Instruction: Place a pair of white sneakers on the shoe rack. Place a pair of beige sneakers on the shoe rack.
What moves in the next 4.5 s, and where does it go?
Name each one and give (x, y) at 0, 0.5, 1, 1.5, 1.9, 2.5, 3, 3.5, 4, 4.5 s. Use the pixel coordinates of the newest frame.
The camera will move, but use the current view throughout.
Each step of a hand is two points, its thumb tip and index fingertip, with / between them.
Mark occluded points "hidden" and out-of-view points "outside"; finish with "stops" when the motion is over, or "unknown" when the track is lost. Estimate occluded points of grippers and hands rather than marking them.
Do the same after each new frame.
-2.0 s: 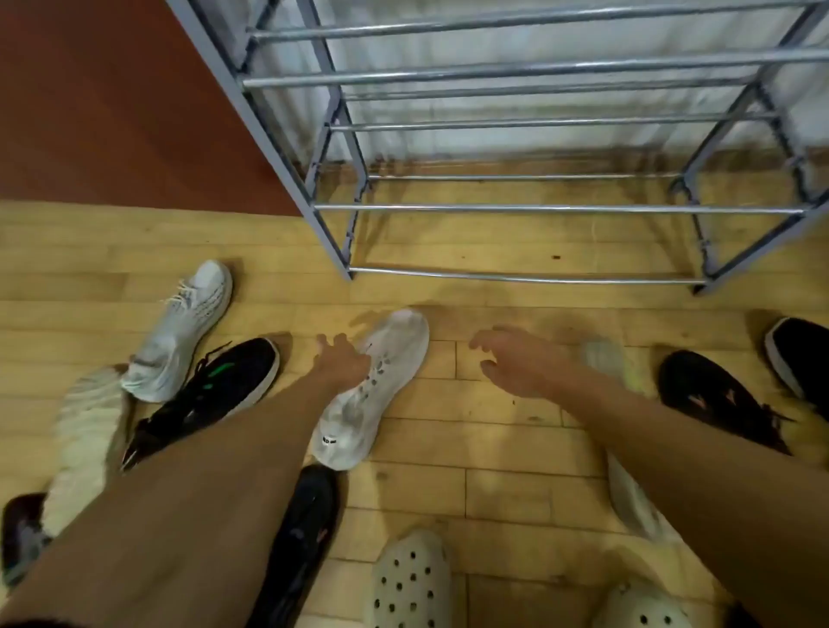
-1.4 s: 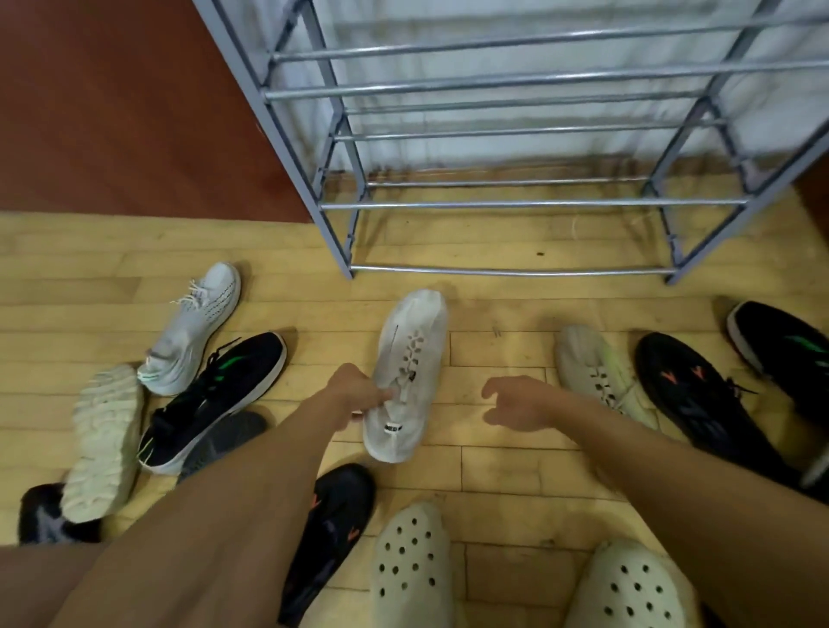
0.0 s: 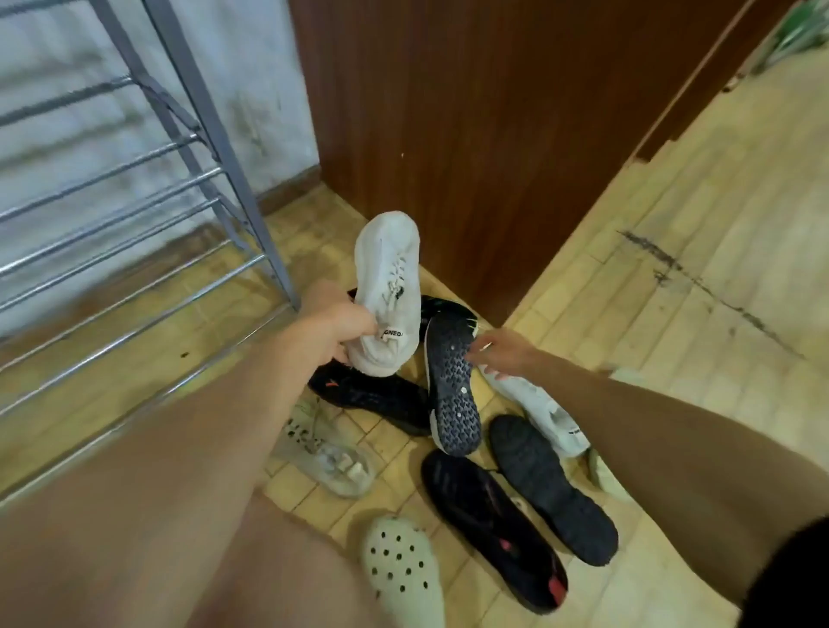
white sneaker with black label: (387, 293) (426, 347) (468, 382) (425, 397) (365, 400) (211, 396) (187, 322) (193, 312) stops
white sneaker with black label: (538, 407) (538, 407) (533, 393) (538, 399) (499, 371) (288, 348) (230, 294) (235, 289) stops
left hand: (378, 330)/(372, 317) (421, 403)/(415, 384) (456, 433)/(458, 415) (425, 442)/(415, 423) (383, 448)/(367, 433) (226, 433)/(207, 431) (196, 351)/(179, 346) (198, 337)/(198, 338) (260, 367)/(267, 368) (286, 477)/(292, 475)
right hand: (466, 353)/(472, 360) (498, 448)/(506, 438) (561, 427)/(593, 412) (569, 429)/(580, 419) (541, 411)/(543, 385) (321, 372)/(337, 364) (252, 320)/(273, 317) (278, 312)/(283, 307) (319, 336)/(319, 309) (338, 459)/(336, 420)

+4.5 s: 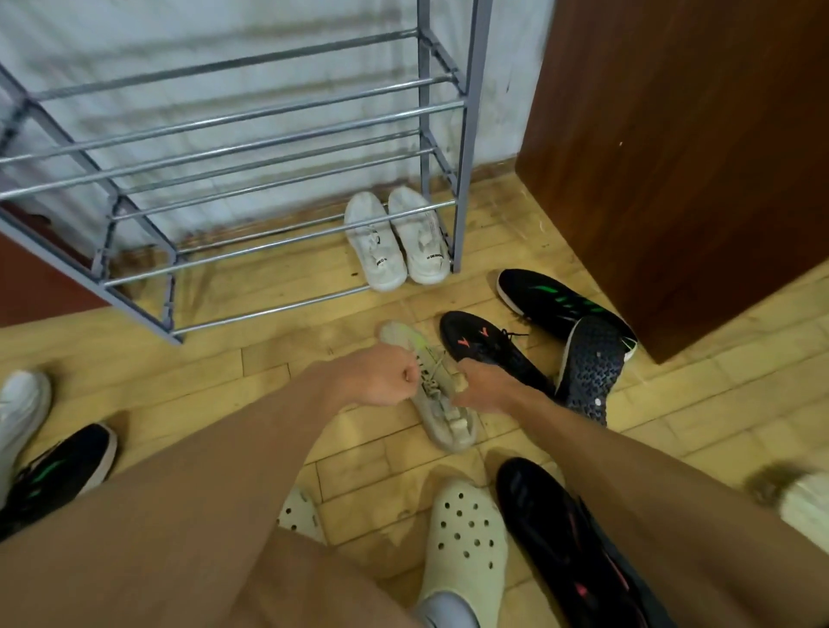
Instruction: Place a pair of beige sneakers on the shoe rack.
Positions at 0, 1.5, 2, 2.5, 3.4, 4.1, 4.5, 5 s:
beige sneaker with lime stripe: (431, 386) outside outside (3, 513) outside (59, 573) (223, 395) (247, 296)
beige sneaker with lime stripe: hidden hidden outside outside outside outside (18, 506) (164, 302)
left hand: (413, 380)/(416, 385) outside outside outside outside outside (100, 525)/(93, 518) (190, 335)/(184, 332)
right hand: (453, 399)/(460, 368) outside outside (10, 578)/(53, 533) outside/(88, 606) (94, 576)/(106, 526) (249, 405)/(260, 396) (255, 322)/(263, 320)

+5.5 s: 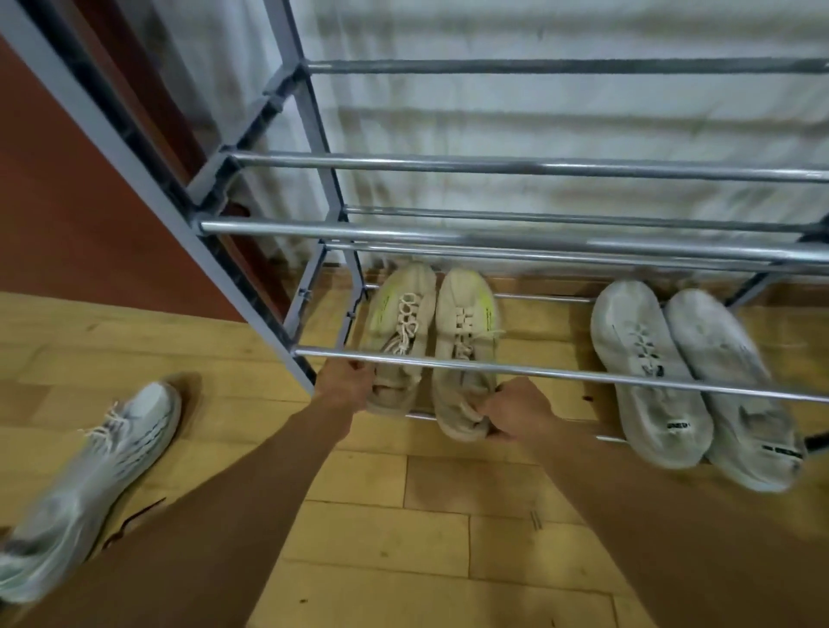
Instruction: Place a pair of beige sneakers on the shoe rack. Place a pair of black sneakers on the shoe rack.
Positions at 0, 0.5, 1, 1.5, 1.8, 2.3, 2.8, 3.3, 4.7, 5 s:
black sneaker with orange marks: outside outside outside outside outside (220, 513) hidden outside outside outside
left hand: (369, 359)/(373, 369) (314, 435)/(326, 429) outside outside outside outside unknown
right hand: (473, 402)/(478, 408) (439, 471)/(438, 461) outside outside outside unknown

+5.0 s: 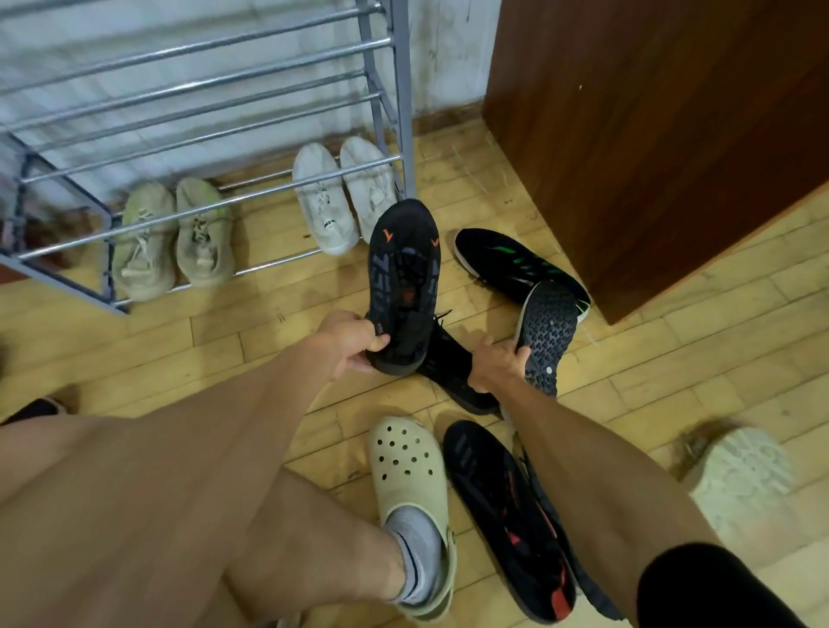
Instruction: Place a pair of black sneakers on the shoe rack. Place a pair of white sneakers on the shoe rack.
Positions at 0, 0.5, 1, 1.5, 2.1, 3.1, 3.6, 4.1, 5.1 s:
black sneaker with orange marks: (403, 286) (390, 278) (303, 226) (263, 159) (281, 133) (292, 126) stops
black sneaker with orange marks: (453, 368) (456, 363) (415, 263) (349, 146) (346, 121) (353, 110) stops
white sneaker with green label: (544, 337) (544, 337) (544, 337) (544, 337) (544, 337) (544, 337) (544, 337) (527, 358) (488, 355)
left hand: (385, 343)/(381, 334) (372, 339)/(369, 327) (269, 285)/(283, 273) (250, 211)/(258, 203) (277, 166)/(269, 162) (388, 216)/(388, 222) (546, 363)/(538, 347) (478, 363)/(477, 365) (441, 374)/(446, 374)
right hand: (483, 380)/(498, 341) (483, 370)/(495, 346) (466, 286)/(467, 261) (373, 187)/(386, 184) (363, 153)/(372, 152) (472, 209)/(465, 193) (595, 351)/(599, 320) (512, 394)/(523, 394) (513, 401)/(528, 375)

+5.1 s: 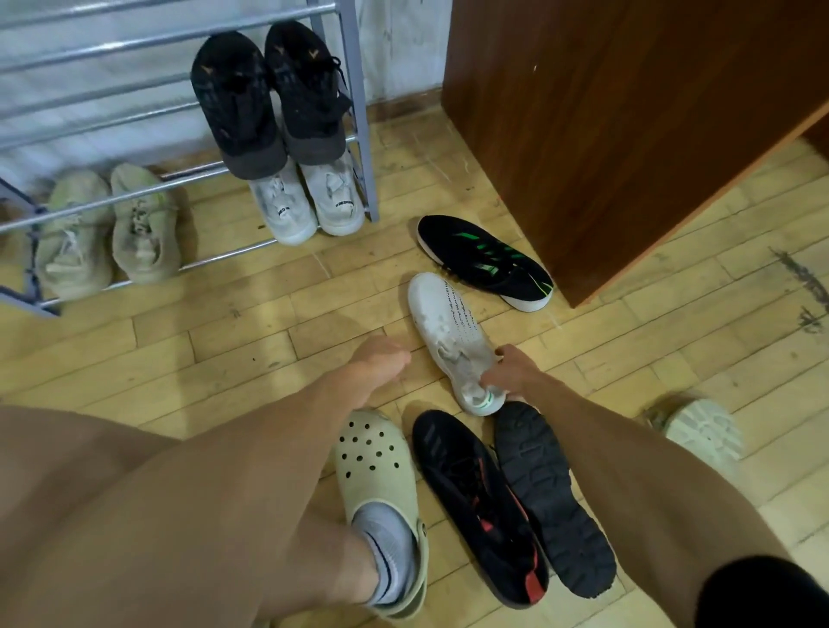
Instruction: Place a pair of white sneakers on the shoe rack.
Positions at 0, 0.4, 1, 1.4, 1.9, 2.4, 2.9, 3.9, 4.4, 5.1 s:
white sneaker with green label: (455, 342) (450, 348) (438, 300) (288, 50) hidden outside outside outside outside (57, 201)
left hand: (406, 363)/(411, 363) (388, 346)/(397, 347) (395, 311)/(394, 298) (270, 151)/(275, 138) unknown
right hand: (481, 387)/(495, 361) (475, 376)/(488, 369) (473, 352)/(473, 339) (339, 206)/(351, 143) unknown

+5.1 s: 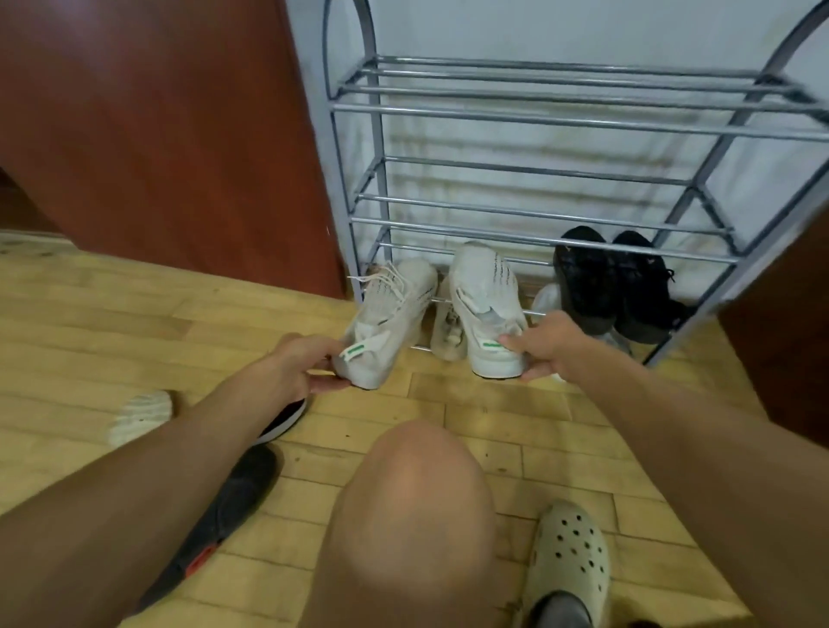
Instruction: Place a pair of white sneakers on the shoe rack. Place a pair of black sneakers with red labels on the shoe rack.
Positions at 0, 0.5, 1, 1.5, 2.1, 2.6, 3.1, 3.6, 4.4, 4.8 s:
white sneaker with green label: (488, 309) (473, 265) (464, 262) (463, 264) (463, 264) (463, 264) (463, 264) (463, 264) (463, 264) hidden
white sneaker with green label: (386, 321) (426, 254) (416, 257) (412, 257) (412, 257) (412, 257) (412, 257) (412, 257) (412, 257) hidden
black sneaker with red labels: (214, 521) (214, 521) (214, 521) (214, 521) (214, 521) (209, 514) (199, 376) (275, 281) outside outside
left hand: (351, 359)/(349, 354) (406, 280)/(407, 281) (391, 274)/(394, 287) (263, 309)/(268, 328) (182, 488)/(180, 495) (191, 571)/(172, 543) (158, 426)/(180, 412) (211, 319)/(249, 333) (819, 442)/outside outside
right hand: (490, 342)/(517, 340) (470, 280)/(483, 294) (467, 277)/(475, 293) (372, 339)/(376, 320) (276, 450)/(282, 449) (305, 467)/(312, 466) (229, 418)/(271, 413) (290, 327)/(283, 289) outside outside

